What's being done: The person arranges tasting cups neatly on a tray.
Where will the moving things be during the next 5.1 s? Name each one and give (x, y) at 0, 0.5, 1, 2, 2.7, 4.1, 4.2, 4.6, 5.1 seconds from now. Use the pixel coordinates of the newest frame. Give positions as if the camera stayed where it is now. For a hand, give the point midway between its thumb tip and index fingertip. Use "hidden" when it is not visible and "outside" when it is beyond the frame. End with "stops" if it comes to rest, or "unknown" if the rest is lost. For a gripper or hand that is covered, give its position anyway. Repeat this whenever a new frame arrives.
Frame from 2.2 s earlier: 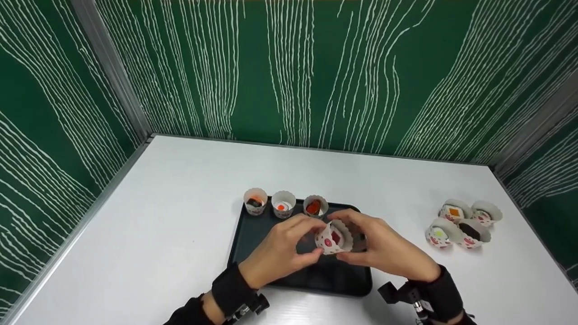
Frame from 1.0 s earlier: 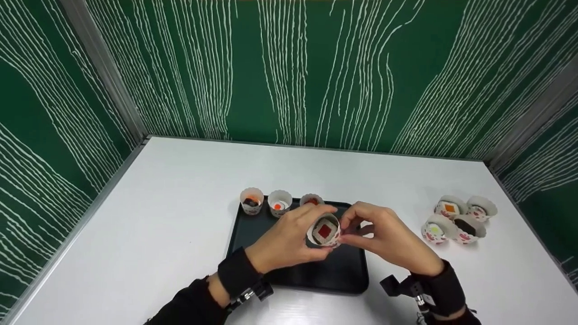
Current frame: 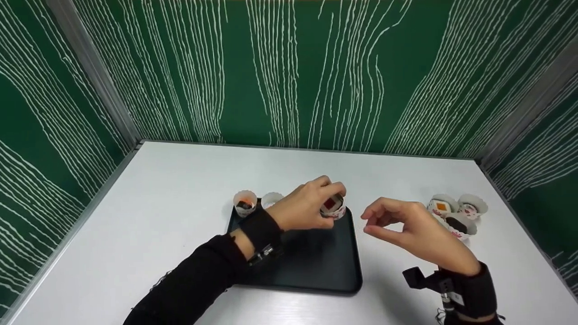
paper cup with red-centered square sushi: (333, 207) (340, 207) (343, 213) (344, 217) (344, 217) (335, 212) stops
left hand: (351, 207) (354, 207) (355, 213) (354, 218) (358, 214) (321, 212) (316, 215) (309, 220) (311, 226)
right hand: (374, 225) (384, 224) (383, 224) (380, 224) (377, 224) (382, 222) (384, 221) (388, 217) (431, 196)

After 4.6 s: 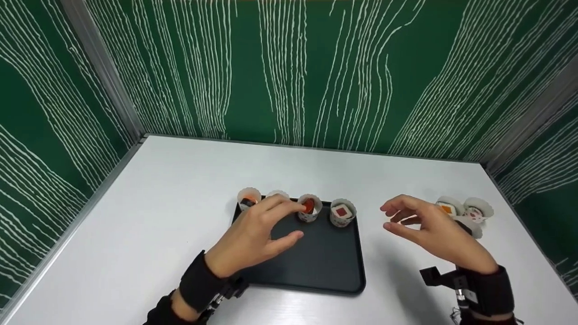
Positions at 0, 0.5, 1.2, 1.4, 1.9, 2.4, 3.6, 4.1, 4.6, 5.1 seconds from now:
paper cup with pink-centered round sushi: (477, 210) (477, 210) (477, 210) (477, 210) (476, 206) (480, 205) (452, 185) (413, 191) (373, 208) (347, 227)
left hand: (316, 220) (318, 225) (318, 227) (318, 227) (317, 227) (316, 225) (312, 215) (312, 214) (316, 217) (328, 231)
right hand: (395, 218) (438, 199) (476, 197) (479, 201) (481, 206) (491, 202) (462, 178) (424, 184) (384, 201) (359, 222)

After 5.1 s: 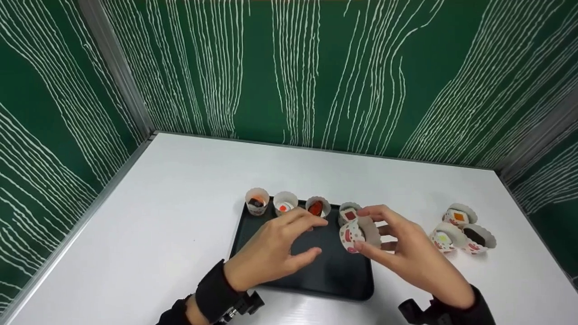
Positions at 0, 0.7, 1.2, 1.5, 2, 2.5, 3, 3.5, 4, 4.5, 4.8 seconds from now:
paper cup with pink-centered round sushi: (359, 235) (345, 246) (339, 247) (336, 245) (329, 241) (321, 244) (317, 249) (313, 251) (290, 238) (266, 236) (261, 234)
left hand: (336, 236) (349, 252) (344, 244) (340, 238) (341, 236) (342, 241) (340, 248) (335, 250) (308, 234) (284, 234) (278, 234)
right hand: (368, 228) (352, 238) (348, 242) (349, 242) (352, 241) (349, 248) (346, 251) (347, 253) (350, 253) stops

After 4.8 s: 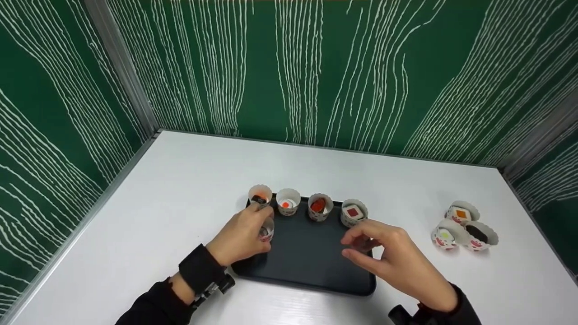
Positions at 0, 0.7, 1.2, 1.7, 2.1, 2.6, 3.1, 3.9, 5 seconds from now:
left hand: (281, 230) (274, 234) (273, 237) (277, 227) (285, 213) (300, 209) (296, 208) stops
right hand: (354, 248) (354, 248) (354, 247) (356, 246) (368, 235) (405, 213) (461, 189) (469, 201) (470, 201)

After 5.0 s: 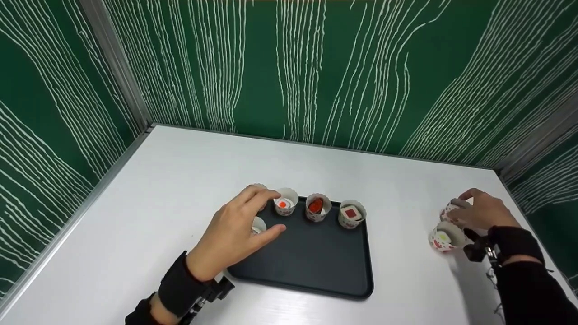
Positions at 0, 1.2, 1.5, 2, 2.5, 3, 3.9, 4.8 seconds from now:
paper cup with orange-centered square sushi: (455, 211) (432, 194) (416, 196) (387, 197) (360, 212) (354, 219) (334, 237) (319, 242)
left hand: (294, 210) (298, 212) (299, 213) (303, 215) (312, 221) (331, 221) (340, 231) (337, 233)
right hand: (468, 204) (438, 186) (422, 189) (395, 191) (370, 205) (358, 214) (340, 227) (342, 239)

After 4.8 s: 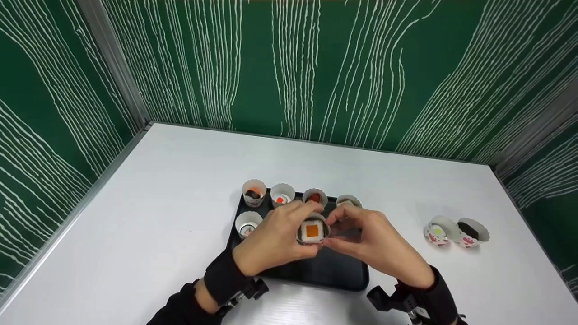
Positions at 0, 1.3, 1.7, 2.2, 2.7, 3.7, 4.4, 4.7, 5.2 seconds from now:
paper cup with orange-centered square sushi: (312, 231) (290, 228) stops
left hand: (332, 226) (303, 229) (301, 229) (300, 229) (299, 230) (302, 231) (307, 222) (313, 217) (324, 212)
right hand: (337, 231) (350, 242) (349, 245) (348, 245) (348, 244) (347, 244) (366, 226) (392, 215) (432, 214)

